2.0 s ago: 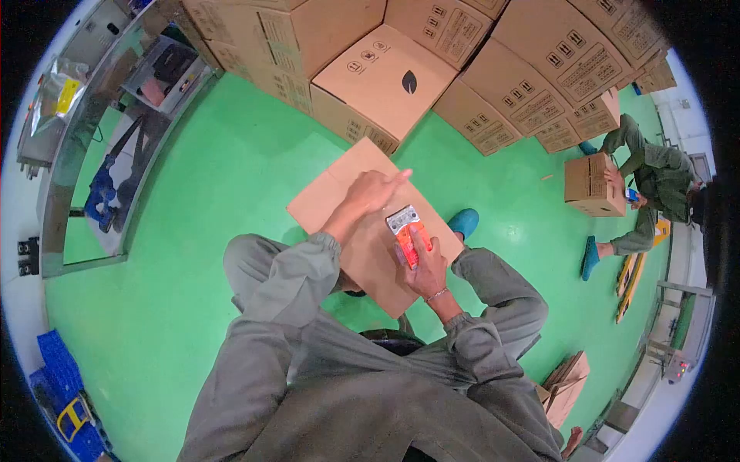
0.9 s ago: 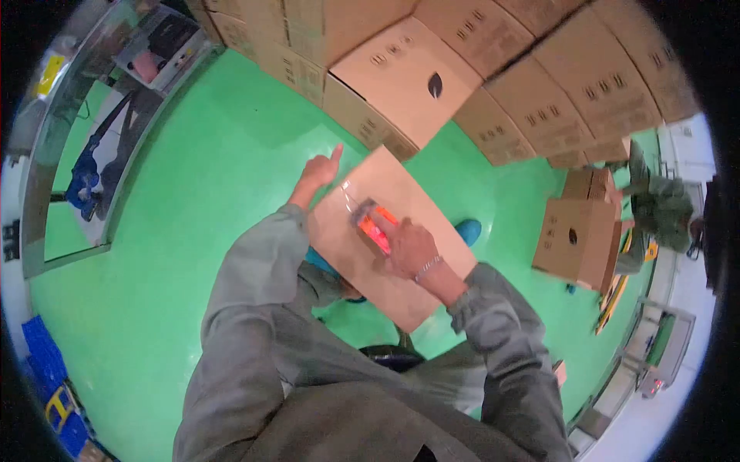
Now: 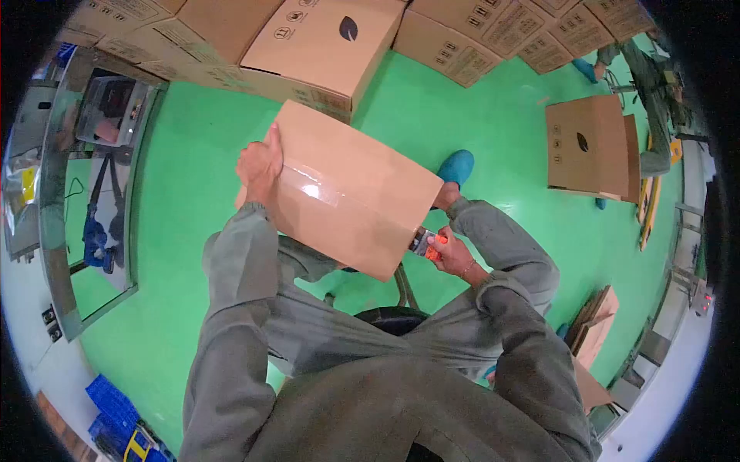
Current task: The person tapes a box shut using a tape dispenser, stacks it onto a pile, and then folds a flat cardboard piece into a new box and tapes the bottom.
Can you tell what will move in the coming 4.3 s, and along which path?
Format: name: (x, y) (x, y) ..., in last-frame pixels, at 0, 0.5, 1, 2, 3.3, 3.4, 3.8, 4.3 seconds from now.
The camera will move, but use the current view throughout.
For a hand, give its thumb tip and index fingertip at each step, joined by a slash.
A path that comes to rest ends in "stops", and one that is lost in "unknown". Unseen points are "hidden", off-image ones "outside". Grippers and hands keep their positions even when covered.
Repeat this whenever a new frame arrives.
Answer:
orange tape dispenser: (428, 245) (418, 239) (444, 286) (567, 291) (422, 449) (417, 443) (521, 379) (619, 318)
brown cardboard box: (345, 191) (338, 188) (369, 224) outside outside stops
brown cardboard box: hidden hidden hidden hidden (419, 457) (410, 448) (528, 386) (604, 294)
left hand: (277, 126)/(260, 152) (266, 128)/(255, 156) (264, 179)/(250, 197) (337, 95)/(323, 69) (538, 202)/(550, 187) (535, 184)/(544, 165) (555, 176)/(558, 152) (565, 168)/(568, 144)
right hand: (436, 256)/(421, 235) (431, 259)/(422, 238) (447, 311)/(448, 270) (557, 307)/(560, 290) (423, 452)/(408, 455) (419, 451)/(409, 453) (523, 390)/(518, 395) (624, 327)/(622, 327)

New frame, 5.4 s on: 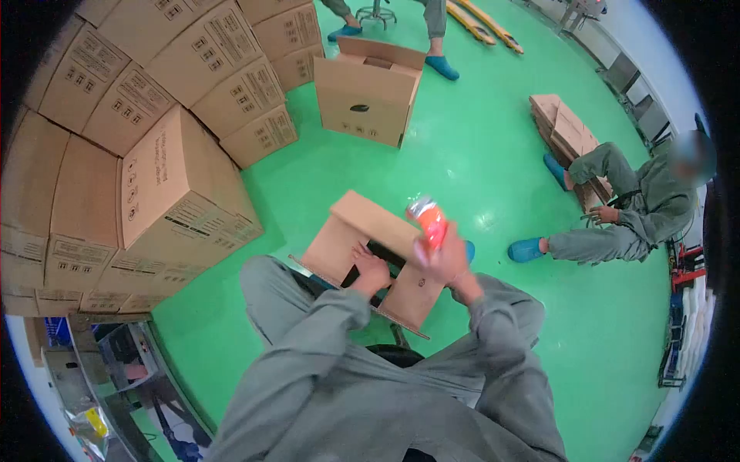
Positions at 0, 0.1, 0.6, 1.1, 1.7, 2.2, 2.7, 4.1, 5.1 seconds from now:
orange tape dispenser: (429, 224) (417, 245) (399, 245) (387, 248) (346, 232) (368, 245) (428, 291) (362, 121) (533, 307)
brown cardboard box: (372, 261) (374, 264) (379, 260) (380, 258) (393, 270) (387, 271) (361, 257) (220, 133) (129, 173)
left hand: (394, 278)/(368, 255) (379, 266)/(357, 264) (367, 220)/(358, 199) (386, 219)/(373, 236) (332, 222)/(324, 235) (348, 205)/(336, 223) (336, 179)/(318, 197) (190, 326)/(117, 335) (406, 140)/(407, 105)
right hand: (423, 241)/(443, 226) (412, 258)/(432, 240) (404, 269)/(398, 235) (396, 271)/(386, 238) (361, 253)/(342, 225) (381, 263)/(360, 237) (433, 306)/(422, 281) (363, 141)/(365, 83) (529, 323)/(529, 302)

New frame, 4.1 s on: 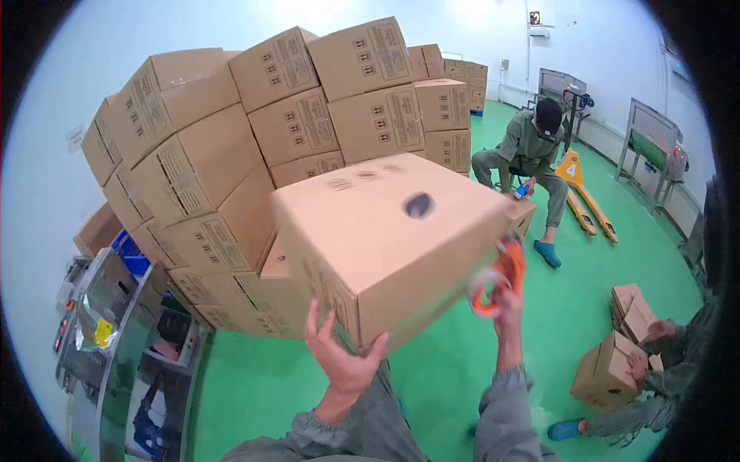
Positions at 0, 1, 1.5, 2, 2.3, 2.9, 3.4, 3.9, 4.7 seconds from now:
orange tape dispenser: (499, 280) (561, 445) (561, 451) (574, 400) (524, 378) (503, 386) (492, 389) (465, 361) (467, 371)
brown cardboard box: (387, 248) (297, 228) stops
brown cardboard box: (613, 372) (613, 372) (545, 320) (478, 400) (473, 390) (478, 378) (474, 383) (468, 372) (473, 388)
left hand: (383, 334)/(338, 308) (510, 304)/(518, 280) (527, 327)/(525, 329) (452, 416)/(453, 403) (481, 409)/(465, 399) (483, 362)/(482, 344) (495, 364)/(478, 372) (450, 319)/(440, 326) (468, 344)/(447, 353)
right hand: (498, 290)/(507, 259) (554, 455)/(559, 441) (552, 460)/(563, 447) (572, 400)/(592, 387) (517, 387)/(534, 365) (494, 399)/(511, 376) (485, 403)/(497, 381) (469, 379)/(466, 354) (473, 388)/(468, 369)

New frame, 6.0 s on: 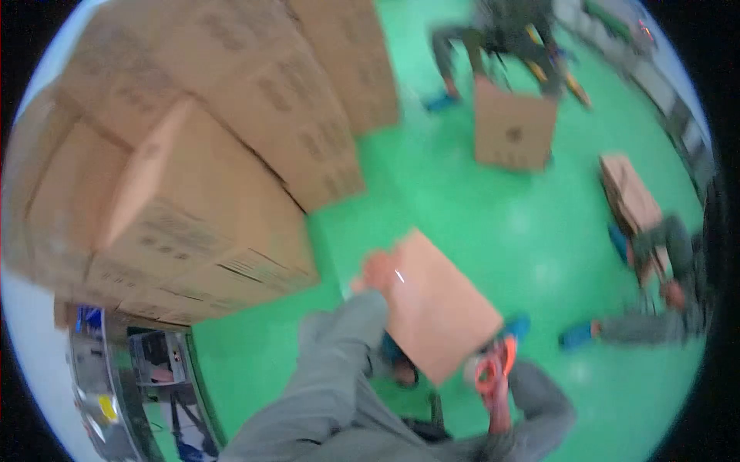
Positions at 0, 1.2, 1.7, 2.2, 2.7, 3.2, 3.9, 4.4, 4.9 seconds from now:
orange tape dispenser: (493, 365) (515, 394) (577, 437) outside outside (529, 452) (542, 361) (516, 333) (508, 297)
brown cardboard box: (430, 305) (121, 150) (124, 145) (127, 139) (130, 134) stops
brown cardboard box: outside outside outside outside outside (570, 429) (580, 342) (549, 279) (513, 234)
left hand: (395, 248)/(383, 264) (100, 179)/(54, 195) (333, 324)/(329, 322) (410, 327)/(403, 316) (401, 323)/(393, 313) (397, 321)/(389, 308) (394, 319)/(384, 308) (393, 325)/(382, 315) (406, 329)/(395, 310)
right hand: (490, 365)/(493, 349) (512, 408)/(527, 357) (573, 445)/(596, 419) outside outside (572, 441)/(572, 436) (537, 361)/(535, 353) (526, 335)/(524, 324) (526, 299)/(509, 287)

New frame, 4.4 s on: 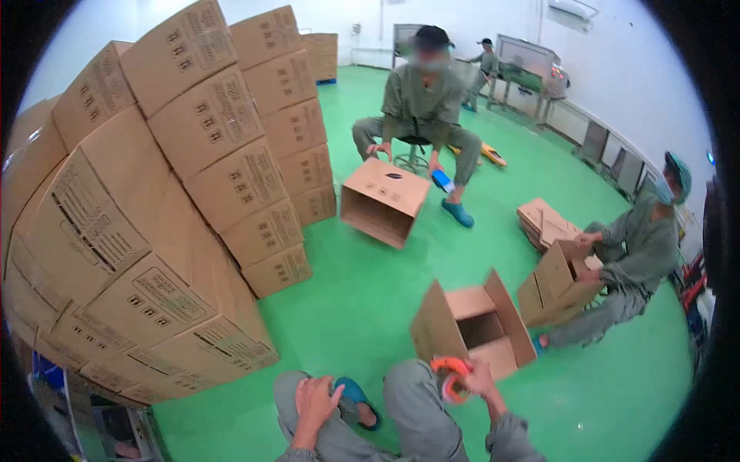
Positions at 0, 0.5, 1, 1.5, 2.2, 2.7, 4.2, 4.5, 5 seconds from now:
orange tape dispenser: (452, 377) (437, 351) (510, 309) (434, 366) (416, 373) (415, 373) (415, 372) (414, 369) (373, 348)
brown cardboard box: (472, 329) (440, 308) (420, 383) (430, 365) (396, 344) (380, 351) (380, 355) (384, 353) (371, 340)
left hand: (342, 388)/(331, 382) (354, 390)/(341, 377) (420, 386)/(387, 363) (381, 375)/(372, 360) (401, 338)/(391, 329) (412, 338)/(405, 361) (395, 326)/(381, 339) (412, 340)/(397, 355) (358, 333)/(349, 340)
right hand: (461, 376)/(457, 368) (452, 348)/(436, 344) (510, 318)/(518, 300) (430, 377)/(449, 354) (422, 393)/(418, 365) (417, 390)/(416, 365) (412, 389)/(418, 363) (412, 386)/(417, 360) (385, 363)/(373, 339)

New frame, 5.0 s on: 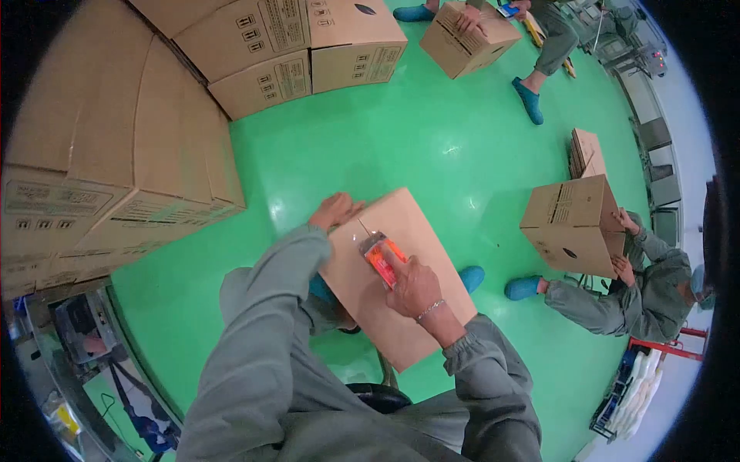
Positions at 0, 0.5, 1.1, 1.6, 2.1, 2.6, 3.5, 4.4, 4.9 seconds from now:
orange tape dispenser: (384, 258) (381, 263) (439, 355) (448, 372) (459, 398) hidden (533, 384) (539, 384) (472, 354)
brown cardboard box: (397, 277) (406, 294) (424, 295) (419, 285) (434, 327) hidden hidden hidden hidden
left hand: (359, 202)/(343, 207) (374, 200)/(355, 221) (382, 210)/(352, 221) (385, 199)/(359, 213) (408, 237)/(375, 234) unknown
right hand: (395, 288)/(387, 242) (385, 291)/(375, 250) (441, 363)/(439, 349) (447, 344)/(451, 323) (489, 394)/(514, 368) unknown

